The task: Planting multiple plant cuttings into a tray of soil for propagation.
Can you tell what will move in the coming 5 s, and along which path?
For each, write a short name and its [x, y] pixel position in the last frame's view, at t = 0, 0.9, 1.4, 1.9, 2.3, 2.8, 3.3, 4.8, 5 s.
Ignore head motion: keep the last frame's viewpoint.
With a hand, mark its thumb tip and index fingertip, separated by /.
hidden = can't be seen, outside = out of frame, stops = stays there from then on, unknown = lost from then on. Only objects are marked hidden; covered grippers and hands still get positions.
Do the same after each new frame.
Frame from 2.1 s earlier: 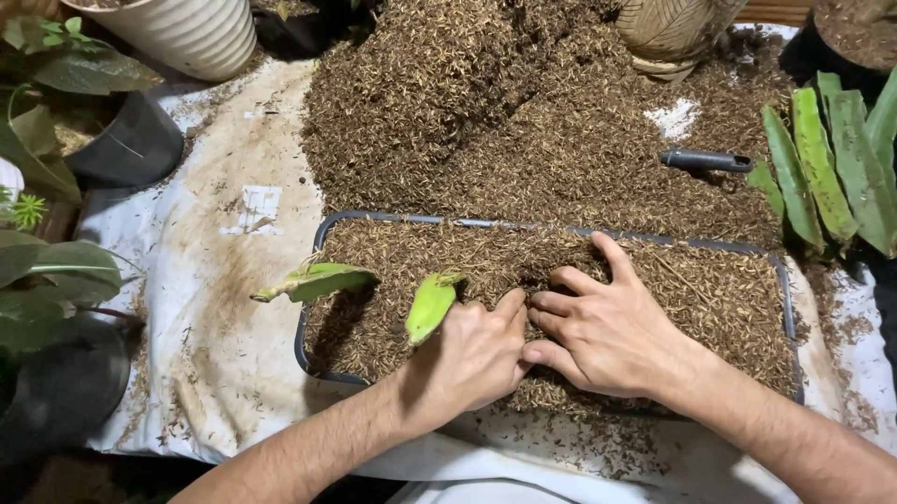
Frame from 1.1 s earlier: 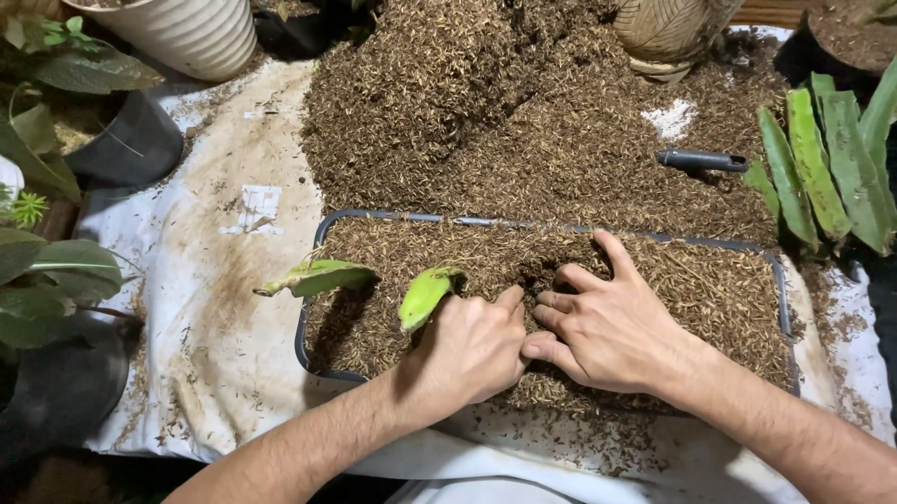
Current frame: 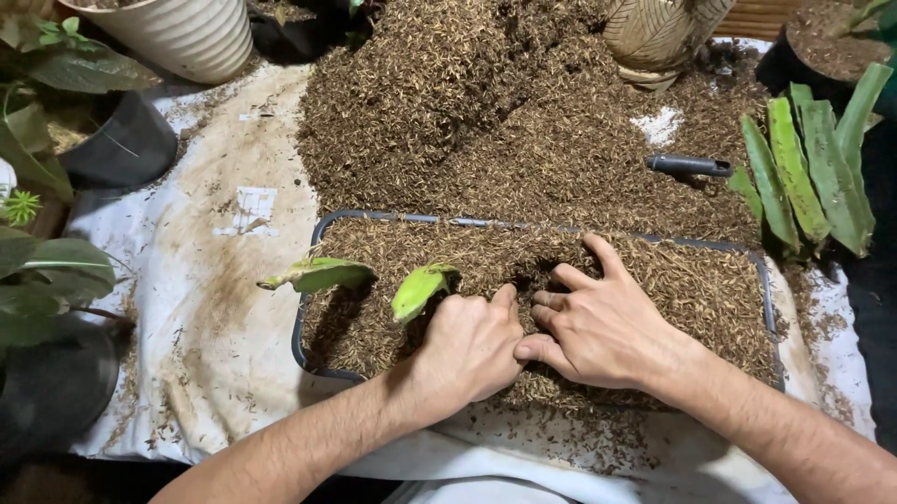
dark green cactus cutting: [834, 175] [834, 175] [834, 175] [834, 175] [834, 175] [834, 175] [834, 175] [863, 121] [882, 113]
left hand: [520, 332]/[483, 352] [536, 345]/[478, 353] [528, 337]/[485, 340] [538, 312]/[534, 301] [542, 306]/[520, 313] [501, 336]/[505, 333] [567, 286]/[562, 291] [832, 164]/[806, 166] [864, 140]/[822, 143]
right hand: [515, 350]/[543, 317] [522, 349]/[546, 315] [521, 347]/[538, 310] [669, 290]/[593, 291] [564, 338]/[543, 313] [523, 349]/[550, 331] [655, 266]/[588, 262] [863, 174]/[859, 179] [875, 158]/[876, 158]

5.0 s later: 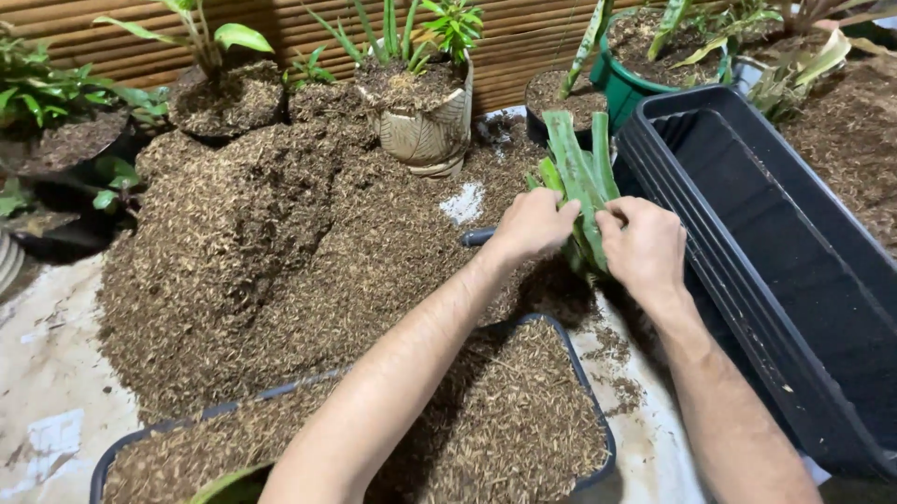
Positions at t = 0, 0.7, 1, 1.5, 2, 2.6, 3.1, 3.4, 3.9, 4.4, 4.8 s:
dark green cactus cutting: [579, 189] [369, 417] outside outside [304, 496] [338, 471] [352, 488] [349, 481] [366, 472] [339, 475] [342, 463]
left hand: [580, 210]/[564, 209] [384, 404]/[398, 358] [334, 471]/[354, 477] outside/[322, 449] [333, 500]/[323, 445] [352, 499]/[333, 440] [344, 471]/[353, 460] [329, 471]/[348, 450] [343, 479]/[351, 452] [334, 482]/[340, 455] [329, 477]/[340, 456]
right hand: [601, 214]/[604, 212] [403, 396]/[408, 321] outside outside/[322, 469] [328, 479]/[336, 454] [333, 470]/[340, 451] [439, 453]/[425, 376] [402, 451]/[401, 375] [412, 436]/[369, 392] [431, 477]/[401, 413] [401, 492]/[361, 477]

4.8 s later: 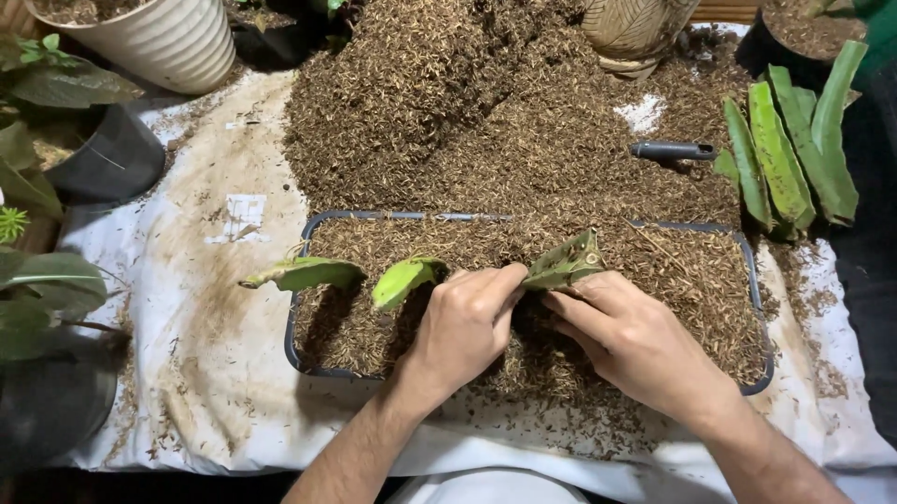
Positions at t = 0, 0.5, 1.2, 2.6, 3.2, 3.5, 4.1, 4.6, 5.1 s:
dark green cactus cutting: [563, 263] [557, 258] [562, 254] [553, 255] [541, 294] [543, 286] [544, 281] [551, 288] [539, 284]
left hand: [508, 291]/[527, 275] [509, 288]/[524, 271] [510, 288]/[524, 266] [512, 346]/[499, 291] [498, 340]/[493, 291] [491, 347]/[490, 300] [445, 313]/[413, 268] [456, 330]/[454, 312] [490, 337]/[488, 302]
right hand: [574, 323]/[549, 294] [573, 361]/[560, 315] [537, 359]/[529, 344] [547, 282]/[548, 237] [559, 308]/[546, 268] [553, 298]/[545, 266] [561, 294]/[543, 263] stops

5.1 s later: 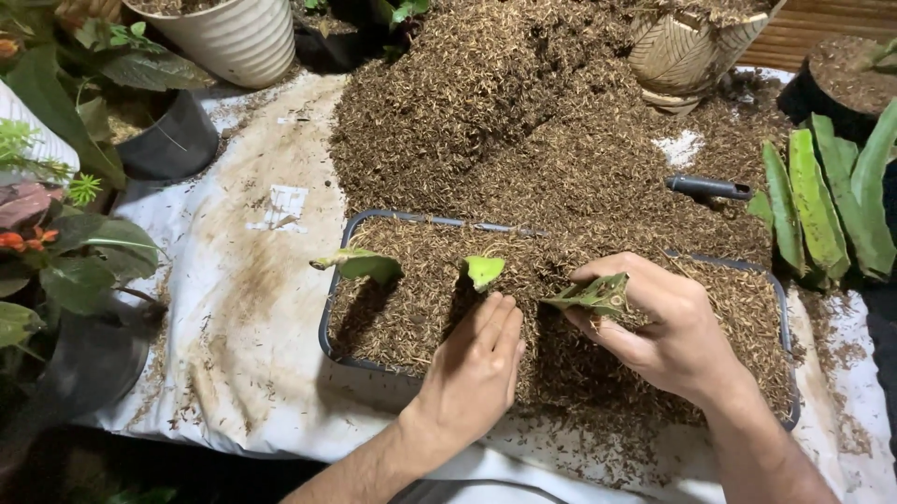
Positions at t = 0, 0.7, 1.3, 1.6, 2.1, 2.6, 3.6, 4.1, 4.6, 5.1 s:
dark green cactus cutting: [590, 295] [599, 298] [607, 309] [610, 312] [610, 312] [610, 312] [610, 312] [610, 312] [610, 312] [609, 300]
left hand: [519, 346]/[521, 312] [538, 312]/[558, 276] [545, 313]/[561, 280] [540, 316]/[547, 268] [546, 317]/[542, 278] [541, 333]/[533, 293] [478, 308]/[452, 254] [508, 354]/[511, 321] [534, 350]/[527, 310] [548, 367]/[552, 334]
right hand: [596, 313]/[581, 281] [622, 332]/[598, 253] [627, 289]/[538, 263] [615, 280]/[542, 254] [581, 331]/[546, 287] [562, 273]/[513, 263] [549, 260]/[544, 290] [545, 280]/[507, 262] [540, 290]/[505, 270] [592, 327]/[571, 294]

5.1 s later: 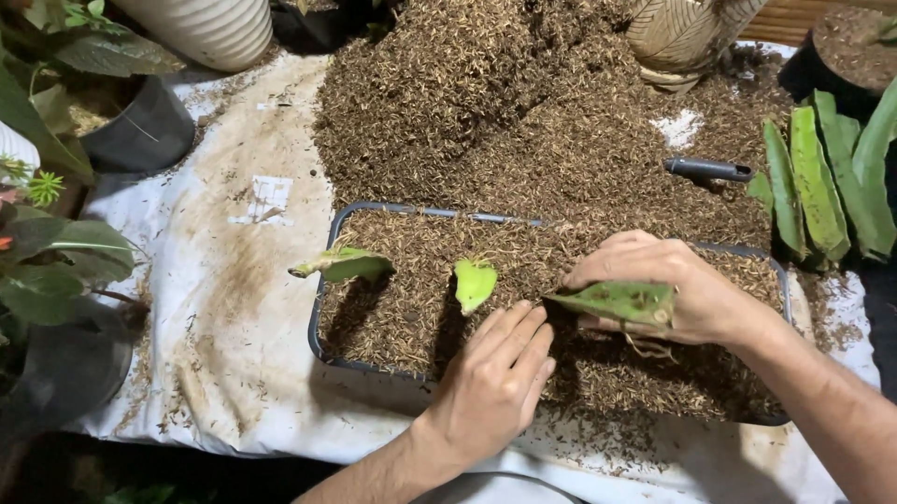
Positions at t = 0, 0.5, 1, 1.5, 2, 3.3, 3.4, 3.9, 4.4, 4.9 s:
dark green cactus cutting: [617, 301] [596, 259] [622, 291] stops
left hand: [549, 364]/[553, 330] [567, 360]/[555, 315] [561, 361]/[556, 324] [551, 336]/[542, 289] [550, 336]/[553, 303] [545, 360]/[543, 310] [546, 363]/[543, 312] [506, 324]/[534, 265] [529, 305]/[558, 230] [518, 310]/[551, 242]
right hand: [593, 322]/[571, 288] [577, 295]/[558, 274] [586, 313]/[573, 297] [595, 331]/[565, 275] [616, 316]/[583, 275] [564, 401]/[545, 354] [568, 400]/[543, 351] [573, 386]/[551, 341] [594, 353]/[587, 327] [614, 331]/[601, 319]

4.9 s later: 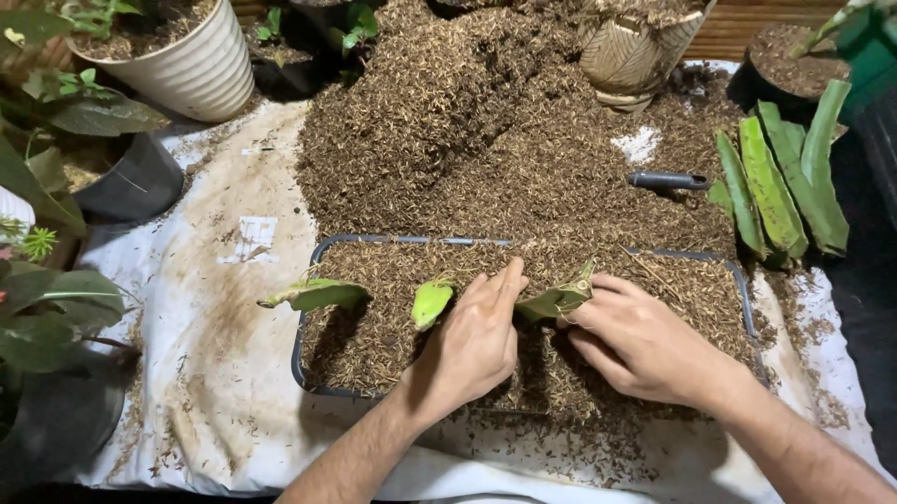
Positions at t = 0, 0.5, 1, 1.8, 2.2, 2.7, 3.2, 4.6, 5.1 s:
left hand: [490, 327]/[515, 260] [491, 320]/[513, 261] [493, 323]/[515, 265] [496, 326]/[514, 268] [495, 325]/[513, 270] [495, 322]/[515, 266] [511, 320]/[516, 263] [510, 371]/[516, 326] [488, 369]/[501, 331]
right hand: [578, 340]/[567, 329] [591, 314]/[566, 273] [596, 343]/[600, 278] [591, 345]/[587, 295] [551, 392]/[543, 331] [581, 354]/[570, 309] [549, 343]/[524, 284] [546, 437]/[524, 365] [520, 428]/[496, 359]

